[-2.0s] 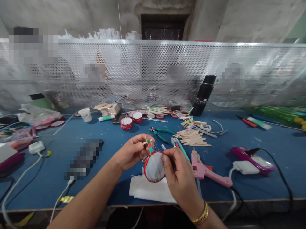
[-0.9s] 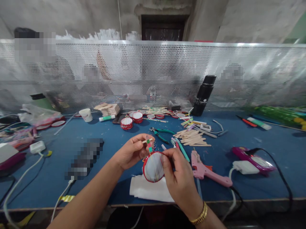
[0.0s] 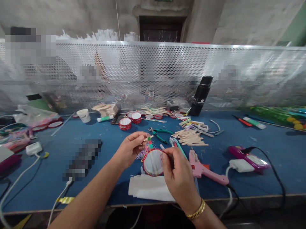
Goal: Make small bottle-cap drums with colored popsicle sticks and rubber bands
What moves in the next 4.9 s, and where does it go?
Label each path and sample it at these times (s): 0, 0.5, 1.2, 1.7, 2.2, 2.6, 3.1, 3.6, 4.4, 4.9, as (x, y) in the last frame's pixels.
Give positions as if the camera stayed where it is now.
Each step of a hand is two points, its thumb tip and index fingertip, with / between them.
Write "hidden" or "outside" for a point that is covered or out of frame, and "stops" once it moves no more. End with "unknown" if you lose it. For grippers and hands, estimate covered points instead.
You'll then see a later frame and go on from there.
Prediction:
red cap drum with colored stick: (154, 162) (152, 162) (152, 161) (152, 161) (151, 160) (151, 159) (150, 160) (149, 160) (158, 151) (156, 151)
left hand: (145, 136)/(147, 138) (147, 135)/(148, 138) (146, 135)/(154, 137) (145, 133)/(153, 136) (144, 132)/(151, 135) (145, 132)/(145, 136) (146, 135)/(145, 139) (147, 137)/(144, 141) (142, 141)/(146, 123) (143, 139)/(151, 130)
right hand: (164, 154)/(162, 155) (163, 155)/(162, 155) (163, 154)/(161, 156) (163, 153)/(161, 155) (162, 153)/(161, 155) (163, 153)/(161, 153) (161, 154)/(159, 154) (159, 155)/(157, 155) (169, 145)/(168, 149) (168, 145)/(167, 149)

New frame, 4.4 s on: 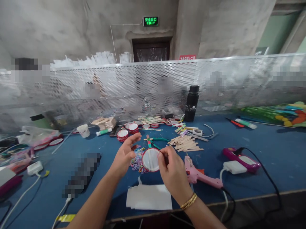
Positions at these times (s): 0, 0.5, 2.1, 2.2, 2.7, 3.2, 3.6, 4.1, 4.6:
red cap drum with colored stick: (152, 160) (150, 160) hidden (127, 126) (130, 126) stops
left hand: (134, 152)/(139, 134) (135, 150)/(144, 141) (99, 141)/(117, 137) (101, 140)/(118, 137) (111, 154)/(142, 151) (134, 162)/(146, 152) (147, 162)/(146, 166) (148, 173)/(150, 170) (144, 177)/(149, 191)

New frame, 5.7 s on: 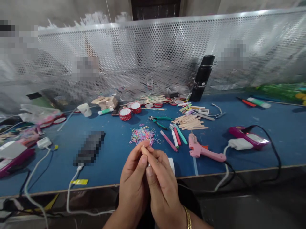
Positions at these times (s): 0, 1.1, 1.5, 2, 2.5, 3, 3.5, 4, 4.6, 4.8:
left hand: (147, 152)/(145, 147) (140, 146)/(137, 137) (148, 145)/(145, 137) (138, 148)/(139, 138) (147, 151)/(148, 139) (157, 164)/(151, 146) (151, 160)/(151, 143) (166, 158)/(159, 132) (159, 166)/(161, 157) (159, 158)/(159, 155)
right hand: (149, 170)/(141, 148) (163, 145)/(156, 140) (154, 149)/(146, 143) (189, 155)/(194, 163) (158, 151)/(157, 134) (159, 129)/(159, 147) (157, 133)/(155, 149) (163, 142)/(133, 144) (151, 110)/(152, 107) (152, 107)/(153, 103)

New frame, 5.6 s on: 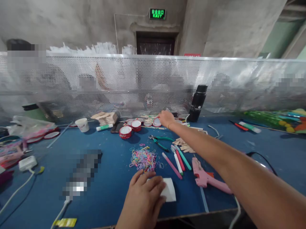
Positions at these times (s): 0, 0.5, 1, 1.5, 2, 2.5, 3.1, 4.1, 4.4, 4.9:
red cap with white inside: (157, 122) (157, 147) (153, 147) (151, 154) (147, 163) (144, 159) (145, 140) (154, 154) (156, 153) (159, 151)
folded white cloth: (167, 190) (167, 190) (167, 190) (167, 190) (167, 190) (167, 190) (146, 185) (148, 194) stops
left hand: (163, 193)/(168, 185) (166, 194)/(171, 185) (149, 135)/(152, 136) (150, 146)/(150, 141) (137, 154)/(146, 149) (133, 151)/(140, 146) (128, 135)/(142, 129) (144, 149)/(155, 147) (146, 149)/(157, 148) (150, 150)/(155, 141)
right hand: (155, 119)/(157, 116) (161, 146)/(159, 139) (157, 147)/(154, 140) (151, 164)/(158, 140) (141, 177)/(148, 149) (150, 175)/(157, 149) (151, 195)/(147, 175) (154, 165)/(158, 148) (159, 165)/(159, 144) (157, 165)/(163, 143)

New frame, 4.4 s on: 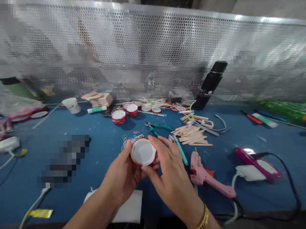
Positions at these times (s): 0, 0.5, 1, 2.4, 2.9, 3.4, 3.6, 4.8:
red cap with white inside: (143, 152) (147, 150) (146, 153) (119, 153) (118, 154) (116, 154) (115, 154) (129, 158)
left hand: (134, 142)/(147, 142) (138, 145)/(147, 133) (135, 143)/(148, 138) (109, 154)/(119, 141) (107, 155)/(118, 141) (104, 154)/(116, 142) (103, 155)/(115, 141) (119, 151)/(129, 142)
right hand: (147, 164)/(149, 140) (142, 166)/(155, 139) (141, 165)/(150, 139) (142, 133)/(141, 133) (141, 135)/(143, 132) (144, 131)/(141, 129) (138, 128)/(139, 126) (131, 134)/(132, 129)

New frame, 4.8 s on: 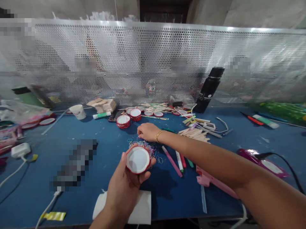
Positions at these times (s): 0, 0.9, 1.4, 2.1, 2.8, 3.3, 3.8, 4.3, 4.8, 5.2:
red cap with white inside: (138, 160) (141, 163) (141, 164) (137, 167) (139, 162) (138, 161) (142, 165) (142, 166) (141, 165) (136, 163)
small thin rubber band: (139, 136) (147, 146) (147, 147) (148, 147) (152, 149) (154, 154) (150, 181) (147, 180) (146, 179) hidden
left hand: (128, 153)/(137, 145) (145, 157)/(142, 153) (145, 157)/(142, 153) (140, 160)/(141, 157) (141, 157)/(139, 153) (141, 154)/(138, 149) (145, 158)/(139, 155) (145, 160)/(139, 156) (144, 158)/(138, 154) (138, 156)/(133, 153)
right hand: (137, 137)/(137, 133) (146, 145)/(147, 143) (147, 148)/(150, 145) (150, 145)/(145, 146) (156, 149)/(142, 139) (152, 169)/(148, 139) (145, 194)/(142, 151) (143, 190)/(142, 152) (143, 185)/(143, 151) (143, 172)/(141, 169)

